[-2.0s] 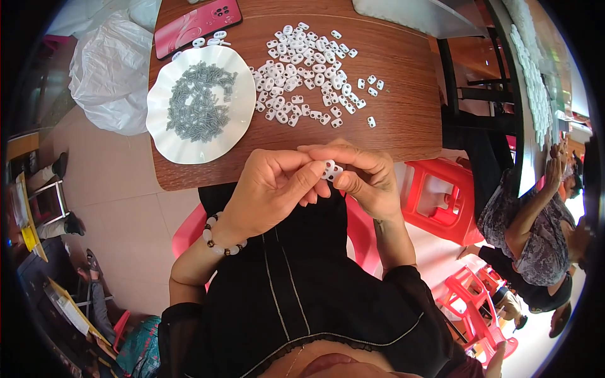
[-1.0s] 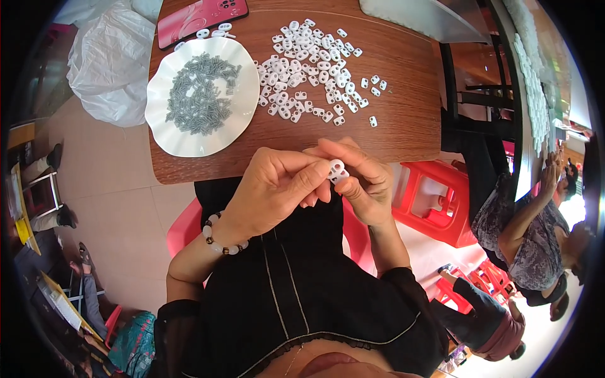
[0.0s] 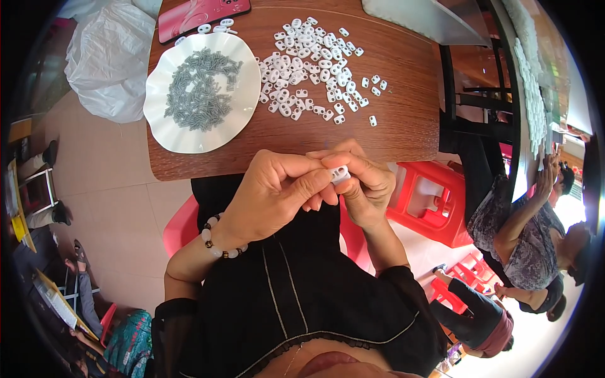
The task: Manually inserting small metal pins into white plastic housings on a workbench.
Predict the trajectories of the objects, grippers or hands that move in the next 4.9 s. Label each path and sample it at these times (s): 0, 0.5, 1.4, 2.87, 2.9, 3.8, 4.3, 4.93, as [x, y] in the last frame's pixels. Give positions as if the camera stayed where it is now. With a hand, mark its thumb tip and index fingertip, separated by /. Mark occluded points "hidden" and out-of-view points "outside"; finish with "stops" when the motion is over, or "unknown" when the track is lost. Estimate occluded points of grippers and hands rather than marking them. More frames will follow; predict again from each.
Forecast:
white plastic two-hole cord lock: [339, 175] [342, 174] [337, 142] [328, 141] [326, 141] [399, 85] outside hidden
left hand: [330, 173]/[339, 184] [334, 172]/[341, 183] [330, 140]/[336, 155] [316, 133]/[321, 139] [314, 133]/[321, 139] [286, 129]/[300, 136] [268, 145]/[284, 153] [284, 149]/[295, 164]
right hand: [343, 187]/[322, 157] [339, 182]/[325, 155] [344, 155]/[325, 119] [334, 157]/[321, 138] [332, 156]/[320, 138] [395, 97]/[391, 75] outside [347, 103]/[339, 94]

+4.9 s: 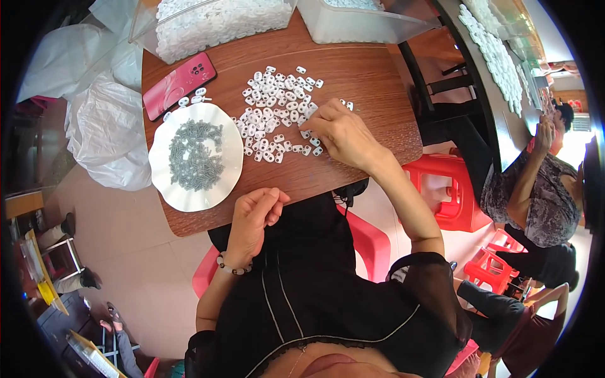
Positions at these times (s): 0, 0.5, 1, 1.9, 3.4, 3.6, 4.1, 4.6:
small white plastic two-hole insert: hidden hidden [301, 136] [319, 155] [298, 172] [296, 172] [230, 153] [225, 159]
right hand: [320, 134]/[311, 129] [311, 135]/[302, 128] [309, 137]/[303, 129] [325, 159]/[324, 156] [302, 174]/[303, 170] [300, 174]/[301, 169] [243, 156]/[235, 149] [234, 161]/[230, 157]

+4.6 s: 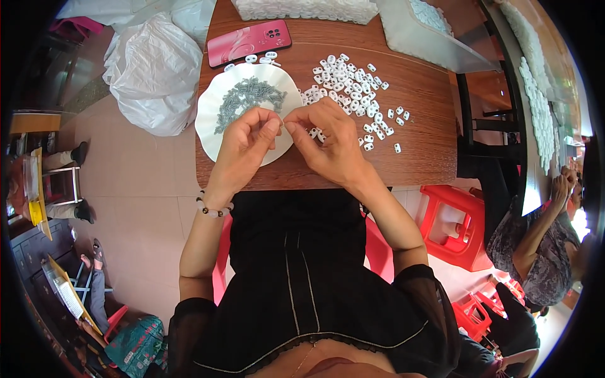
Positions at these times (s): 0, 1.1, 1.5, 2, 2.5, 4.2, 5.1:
small white plastic two-hole insert: [286, 123] [341, 156] [345, 159] [344, 162] [343, 162] [339, 163] [341, 167]
small metal spring pin: [282, 124] [336, 160] [338, 160] [338, 164] stops
left hand: [280, 126]/[282, 127] [329, 157]/[330, 156] [332, 162]/[332, 160] [333, 163]/[331, 164] [331, 163]/[329, 163] [332, 162]/[329, 165] [335, 166]/[332, 169]
right hand: [294, 128]/[293, 123] [345, 158]/[345, 149] [348, 158]/[349, 159] [346, 162]/[347, 166] [345, 164]/[347, 167] [343, 167]/[348, 167] [343, 170]/[346, 171]

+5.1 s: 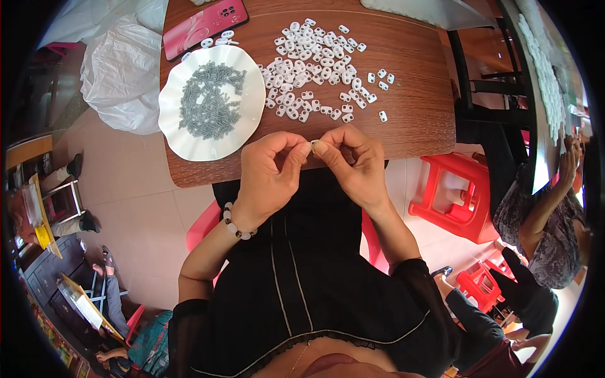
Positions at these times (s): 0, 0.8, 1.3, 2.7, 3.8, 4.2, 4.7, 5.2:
small white plastic two-hole insert: [315, 146] [322, 137] [360, 140] [375, 119] [340, 130] [344, 126] [343, 129] [347, 138]
small metal spring pin: [311, 145] [315, 138] [351, 141] [366, 117] [332, 130] [335, 131] [337, 133] [340, 135]
left hand: [307, 145]/[305, 149] [300, 135]/[309, 138] [321, 94]/[318, 76] [348, 91]/[344, 82] [332, 137]/[336, 133] [330, 139]/[334, 132] [324, 137]/[322, 126] [325, 128]/[332, 133]
right hand: [317, 149]/[322, 149] [327, 136]/[326, 142] [364, 140]/[361, 144] [382, 118]/[375, 121] [350, 129]/[343, 131] [350, 127]/[344, 128] [353, 128]/[345, 131] [352, 139]/[349, 137]

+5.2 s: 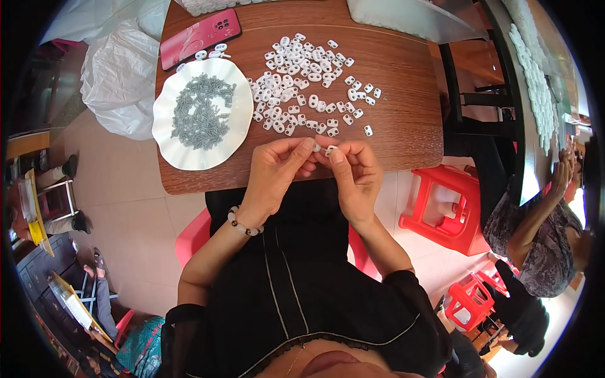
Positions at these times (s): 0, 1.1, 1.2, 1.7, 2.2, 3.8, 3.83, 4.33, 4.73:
small white plastic two-hole insert: [331, 151] [331, 151] [328, 152] [321, 152] [321, 151] [321, 181] stops
white oval plastic housing: [316, 147] [306, 145] [304, 145] [305, 146] [306, 147] [314, 176] stops
left hand: [310, 142]/[318, 147] [294, 144]/[305, 138] [292, 146]/[304, 140] [294, 145]/[304, 140] [296, 148]/[305, 141] [305, 176]/[312, 171] [306, 176]/[312, 171] [309, 177]/[318, 177] [310, 179]/[319, 179]
right hand: [335, 152]/[332, 150] [336, 152]/[335, 151] [333, 151]/[333, 151] [327, 152]/[328, 155] [327, 151]/[327, 154] [318, 190]/[302, 159] [318, 191]/[302, 160] [320, 192]/[307, 166] [320, 192]/[307, 165]

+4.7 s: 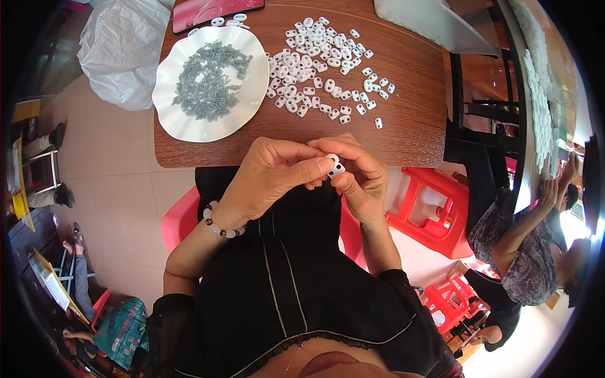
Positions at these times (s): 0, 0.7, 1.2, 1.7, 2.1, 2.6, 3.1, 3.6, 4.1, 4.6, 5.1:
small white plastic two-hole insert: [338, 169] [339, 175] [337, 171] [336, 171] [337, 173] [337, 173] [332, 165] [337, 168] [338, 169] [333, 152] [327, 150]
white oval plastic housing: [332, 163] [332, 171] [330, 167] [331, 168] [333, 170] [333, 170] [329, 162] [333, 165] [335, 166] [331, 150] [324, 148]
left hand: [326, 163]/[333, 164] [325, 170]/[329, 173] [322, 166]/[327, 168] [326, 165]/[329, 169] [327, 168]/[330, 173] [325, 168]/[331, 172] [321, 159]/[327, 168] [327, 162]/[328, 174] [328, 164]/[329, 178] [324, 148]/[330, 157] [316, 145]/[322, 151]
right hand: [335, 177]/[324, 148] [333, 184]/[318, 157] [332, 180]/[317, 154] [327, 181]/[319, 153] [328, 182]/[319, 157] [327, 180]/[319, 159] [325, 170]/[317, 149] [331, 175]/[314, 149] [330, 176]/[316, 155] [338, 159]/[315, 134] [337, 156]/[309, 129]

